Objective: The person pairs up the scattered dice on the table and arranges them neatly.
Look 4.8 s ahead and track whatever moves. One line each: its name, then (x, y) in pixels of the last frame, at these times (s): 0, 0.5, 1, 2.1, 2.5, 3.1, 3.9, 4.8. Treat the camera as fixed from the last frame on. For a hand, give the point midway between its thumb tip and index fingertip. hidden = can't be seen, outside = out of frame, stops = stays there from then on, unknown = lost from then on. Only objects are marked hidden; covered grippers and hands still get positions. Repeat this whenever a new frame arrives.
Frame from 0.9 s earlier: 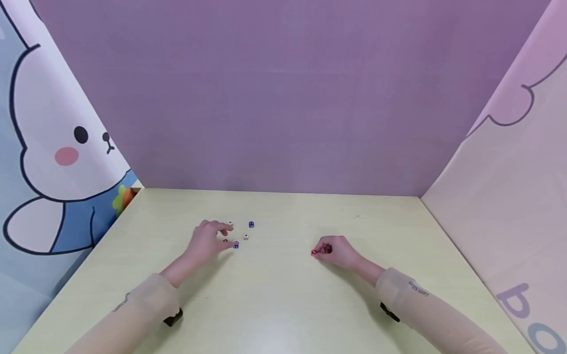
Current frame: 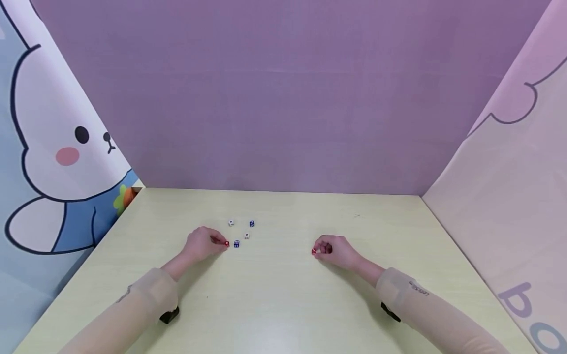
red die: (227, 244) (241, 255) (268, 259) (309, 250) stops
blue die: (237, 244) (237, 244) (237, 244) (237, 244) (237, 244) (236, 244) (236, 243) (250, 254)
left hand: (224, 247) (239, 258) (267, 262) (307, 253) (307, 254) (271, 245) (233, 246) (248, 256)

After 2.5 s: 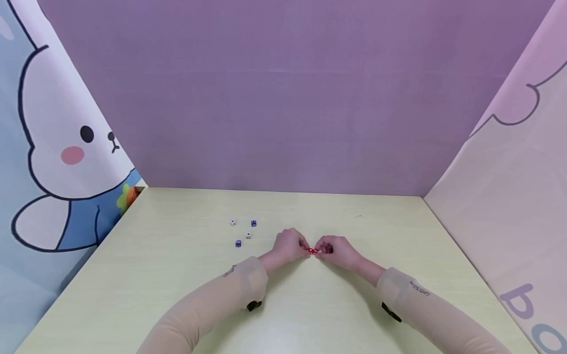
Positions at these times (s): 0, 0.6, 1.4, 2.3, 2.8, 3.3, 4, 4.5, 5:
blue die: (238, 243) (238, 243) (238, 243) (251, 253) (271, 261) (294, 265) (317, 261) stops
left hand: (308, 254) (273, 245) (235, 245) (250, 255) (269, 263) (293, 269) (315, 266) (315, 264) (282, 238)
right hand: (315, 255) (315, 256) (315, 256) (315, 256) (315, 256) (320, 256) (320, 266) stops

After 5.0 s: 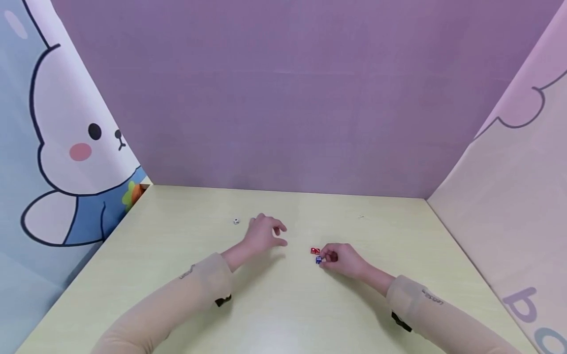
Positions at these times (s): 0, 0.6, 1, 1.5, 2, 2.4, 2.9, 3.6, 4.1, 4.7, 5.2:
blue die: (257, 222) (257, 222) (257, 222) (268, 225) (281, 235) (290, 245) (300, 257) (313, 258) stops
left hand: (284, 237) (255, 220) (255, 223) (267, 226) (281, 237) (288, 247) (298, 260) (311, 261) (310, 261) (278, 241) (250, 233)

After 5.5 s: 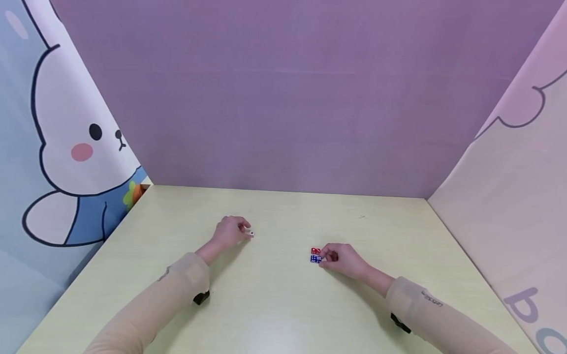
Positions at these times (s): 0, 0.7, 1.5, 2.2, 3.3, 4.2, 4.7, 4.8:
white die: (251, 233) (255, 238) (271, 259) (297, 272) (319, 272) stops
left hand: (248, 234) (254, 240) (269, 263) (295, 277) (316, 273) (270, 229) (243, 221) (240, 222)
right hand: (319, 264) (319, 263) (322, 269) (320, 277) stops

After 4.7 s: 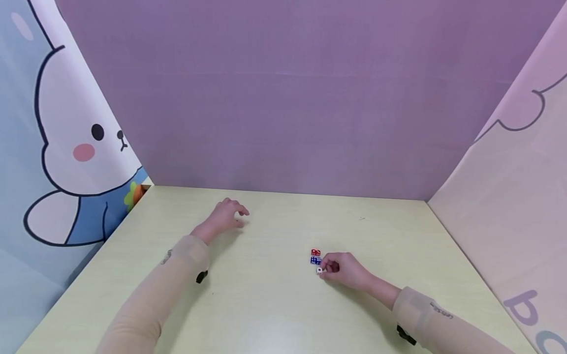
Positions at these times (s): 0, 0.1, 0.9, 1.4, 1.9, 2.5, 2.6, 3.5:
white die: (237, 221) (237, 221) (236, 224) (247, 232) (258, 240) (274, 255) (277, 257) (304, 269)
left hand: (244, 221) (242, 221) (235, 226) (246, 233) (256, 242) (273, 257) (276, 259) (304, 272)

